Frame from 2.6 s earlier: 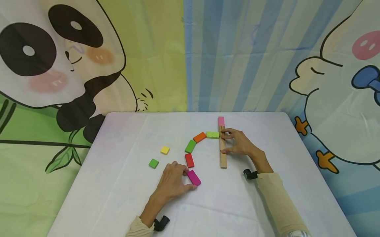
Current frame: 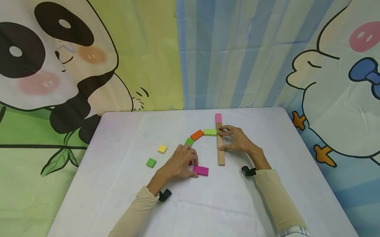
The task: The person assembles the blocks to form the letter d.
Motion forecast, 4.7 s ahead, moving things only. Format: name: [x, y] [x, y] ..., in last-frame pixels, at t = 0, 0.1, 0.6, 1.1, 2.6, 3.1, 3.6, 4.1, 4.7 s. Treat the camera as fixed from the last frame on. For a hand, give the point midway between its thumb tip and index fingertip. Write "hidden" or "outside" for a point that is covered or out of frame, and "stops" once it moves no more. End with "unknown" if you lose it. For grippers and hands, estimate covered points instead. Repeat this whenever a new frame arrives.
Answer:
left hand: [196, 172] [196, 171] [196, 169] [195, 168] [195, 169] [187, 162] [182, 158] stops

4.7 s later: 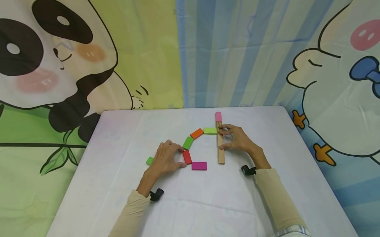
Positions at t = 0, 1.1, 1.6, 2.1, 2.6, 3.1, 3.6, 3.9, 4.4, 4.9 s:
small yellow square block: [161, 147] [161, 147] [161, 147] [161, 147] [161, 147] [161, 147] [161, 147] [162, 147] [167, 149] [190, 154]
left hand: [183, 158] [184, 159] [184, 159] [184, 159] [175, 156] [154, 152] [159, 147] [160, 148] [166, 150] [188, 155]

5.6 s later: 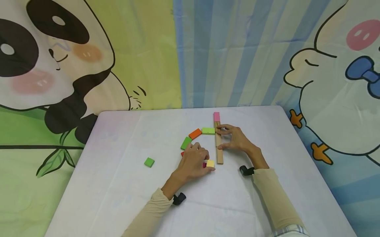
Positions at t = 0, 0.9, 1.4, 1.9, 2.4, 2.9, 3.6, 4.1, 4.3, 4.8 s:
left hand: [209, 165] [211, 168] [208, 168] [207, 167] [206, 167] [205, 166] [148, 160] [145, 164] [145, 164] [148, 162]

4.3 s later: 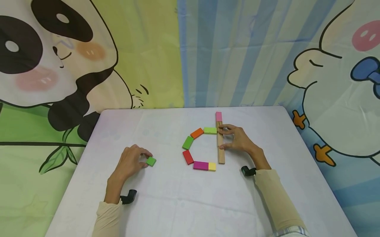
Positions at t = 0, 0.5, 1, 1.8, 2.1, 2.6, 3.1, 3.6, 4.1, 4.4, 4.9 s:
small green square block: [151, 161] [153, 158] [186, 157] [219, 164] stops
left hand: [146, 163] [149, 161] [182, 160] [216, 165] [217, 166] [217, 166] [216, 167] [215, 167] [214, 166] [199, 158] [194, 163]

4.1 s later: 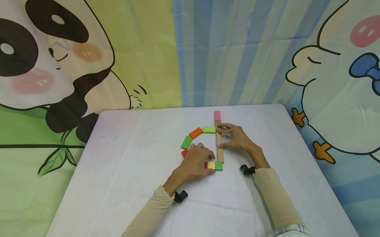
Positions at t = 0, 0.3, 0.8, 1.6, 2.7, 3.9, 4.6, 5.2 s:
left hand: [213, 166] [198, 158] [192, 163] [195, 166] [181, 159] stops

